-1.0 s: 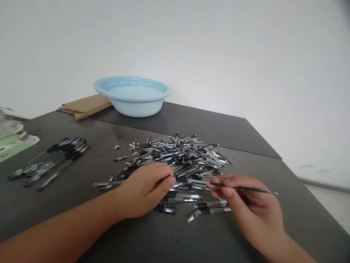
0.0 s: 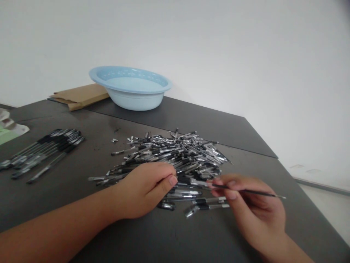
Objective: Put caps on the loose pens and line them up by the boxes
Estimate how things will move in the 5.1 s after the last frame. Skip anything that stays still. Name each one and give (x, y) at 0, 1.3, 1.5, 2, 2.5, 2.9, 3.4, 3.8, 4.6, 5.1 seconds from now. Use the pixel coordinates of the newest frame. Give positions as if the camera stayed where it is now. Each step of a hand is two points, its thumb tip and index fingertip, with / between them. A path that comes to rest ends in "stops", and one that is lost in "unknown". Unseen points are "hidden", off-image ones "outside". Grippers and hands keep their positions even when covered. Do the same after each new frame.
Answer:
clear pen with black grip: hidden hidden hidden hidden hidden (187, 182) (185, 182) (185, 183) (188, 188) (188, 189)
thin black ink refill: (249, 191) (224, 202) (224, 202) hidden hidden hidden hidden hidden hidden hidden
small silver pen tip: hidden hidden hidden hidden hidden (215, 187) (211, 191) (210, 192) (201, 193) (200, 194)
left hand: (178, 178)/(166, 190) (179, 180)/(169, 194) (177, 180)/(171, 197) (179, 181)/(171, 195) (177, 178)/(168, 191) (182, 187)/(174, 196) (182, 186)/(173, 195) (182, 184)/(173, 193) (183, 190)/(176, 195) (183, 190)/(177, 193)
right hand: (225, 193)/(229, 191) (218, 214)/(216, 159) (218, 152)/(214, 141) (164, 135)/(164, 131) (175, 145)/(171, 146) (215, 192)/(215, 188) (213, 195)/(214, 193) (211, 197)/(213, 195) (204, 198)/(201, 196) (203, 200)/(199, 197)

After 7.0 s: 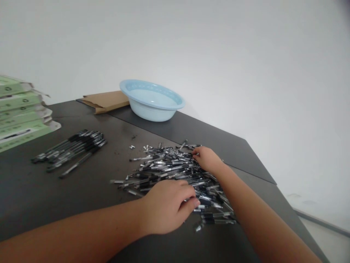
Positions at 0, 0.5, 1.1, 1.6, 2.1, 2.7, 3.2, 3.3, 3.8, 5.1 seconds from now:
clear pen with black grip: (201, 197) (200, 196) (198, 191) (195, 195) (199, 203) (135, 169) (108, 159) (107, 158) (108, 145) (108, 145)
clear pen cap: hidden (193, 151) (216, 200) (215, 201) (203, 207) (156, 176) (119, 152) (119, 151) (119, 149) hidden
black and clear gel pen: (183, 145) (167, 131) (167, 131) (167, 131) (167, 131) (167, 131) (167, 131) (167, 131) (167, 131) hidden
black and clear gel pen: (194, 146) (189, 135) (189, 135) (189, 135) (189, 135) (189, 135) (189, 135) (189, 135) (189, 135) (184, 119)
left hand: (198, 202)/(191, 204) (198, 202)/(190, 204) (194, 195)/(188, 198) (192, 196)/(188, 200) (194, 205)/(186, 211) (134, 175)/(135, 170) (98, 167)/(94, 169) (97, 166)/(94, 164) (101, 158)/(90, 131) (176, 132)/(177, 124)
right hand: (190, 155)/(191, 153) (193, 155)/(193, 151) (216, 207)/(215, 200) (218, 206)/(216, 199) (212, 212)/(209, 210) (219, 223)/(224, 189) (212, 221)/(215, 189) (212, 221)/(213, 190) (210, 221)/(208, 193) unknown

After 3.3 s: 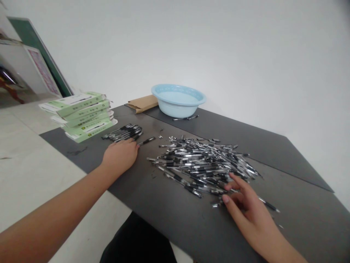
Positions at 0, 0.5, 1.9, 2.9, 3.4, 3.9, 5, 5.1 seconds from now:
clear pen with black grip: (144, 142) (143, 133) stops
black and clear gel pen: (180, 119) (180, 119) hidden (197, 126) (202, 131) stops
black and clear gel pen: (192, 118) (192, 118) (200, 113) (223, 130) (225, 139) hidden hidden hidden
heap of loose pens and parts: (202, 164) (202, 164) (202, 164) (205, 162) (210, 166) (219, 170) (209, 168) (209, 168)
left hand: (139, 147)/(136, 146) (140, 143)/(133, 124) (197, 126)/(198, 119) (217, 141)/(218, 139) (217, 152)/(217, 150) (218, 173)/(222, 157) (206, 152)/(213, 149) (204, 151)/(215, 148)

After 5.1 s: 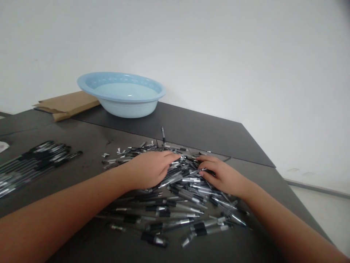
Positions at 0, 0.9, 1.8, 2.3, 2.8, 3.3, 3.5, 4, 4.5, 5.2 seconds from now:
heap of loose pens and parts: (176, 188) (179, 186) (165, 168) stops
thin black ink refill: hidden hidden (219, 230) (220, 222) (223, 222) (249, 218) (255, 216) (258, 219) (253, 215) hidden
clear pen with black grip: hidden hidden hidden (149, 169) (165, 174) (177, 188) (178, 185) (180, 187) (180, 188) (169, 214)
left hand: (169, 167)/(181, 158) (178, 185)/(182, 179) (201, 245)/(201, 235) (146, 170)/(143, 172) (167, 177)/(165, 172) (174, 186)/(172, 185) (173, 184)/(170, 182) (173, 185)/(170, 184) (175, 186)/(171, 184) (178, 244)/(167, 238)
right hand: (202, 173)/(197, 173) (213, 175)/(209, 175) (224, 233)/(216, 227) (225, 218)/(217, 218) (228, 222)/(219, 219) (252, 219)/(247, 214) (258, 218)/(254, 214) (261, 222)/(257, 216) (256, 217)/(252, 213) unknown

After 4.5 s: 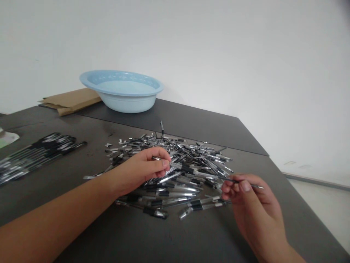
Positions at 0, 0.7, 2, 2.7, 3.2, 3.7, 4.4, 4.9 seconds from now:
clear pen with black grip: (176, 166) (164, 180) (168, 179) (178, 174) (178, 175) (181, 183) (183, 188) (183, 189)
small silver pen tip: hidden hidden (156, 140) (204, 179) (199, 180) (197, 186) (194, 192) (193, 191)
left hand: (171, 164)/(168, 164) (172, 198)/(163, 199) (170, 192)/(163, 192) (175, 177)/(166, 184) (176, 180)/(168, 185) (177, 188)/(168, 192) (177, 193)/(168, 198) (177, 191)/(172, 193)

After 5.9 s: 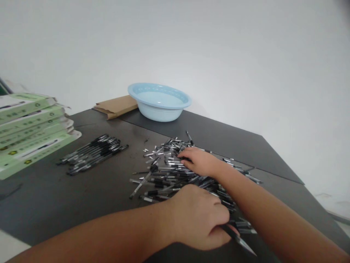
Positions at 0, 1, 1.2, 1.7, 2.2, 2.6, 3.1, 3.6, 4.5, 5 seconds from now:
black and clear gel pen: (189, 137) (189, 137) (189, 137) (189, 137) (189, 137) (189, 137) (189, 137) (189, 137) (189, 137) (218, 133)
heap of loose pens and parts: (183, 174) (176, 176) (176, 176) (191, 171) stops
clear pen with black grip: (226, 229) (230, 235) (229, 235) (224, 225) (214, 198) (212, 193) (213, 193) (216, 198) (218, 196) (211, 195)
small silver pen tip: (248, 248) hidden hidden (245, 242) (230, 203) (225, 197) hidden hidden hidden hidden
clear pen cap: hidden hidden hidden (198, 161) (237, 197) (242, 201) (240, 200) (230, 202) (231, 199) (223, 197)
left hand: (234, 236)/(215, 223) (239, 246)/(218, 229) (240, 246)/(219, 229) (232, 231)/(215, 222) (214, 201)/(206, 202) (209, 195)/(201, 199) (209, 195)/(201, 199) (214, 202)/(208, 202) (215, 200)/(211, 205) (202, 196)/(201, 196)
right hand: (182, 162)/(176, 159) (164, 159)/(164, 159) (165, 157)/(165, 158) (201, 164)/(196, 161) (238, 199)/(238, 195) (239, 204)/(243, 201) (240, 205)/(244, 200) (234, 207)/(236, 201) (240, 141)/(245, 135) (215, 135)/(214, 132)

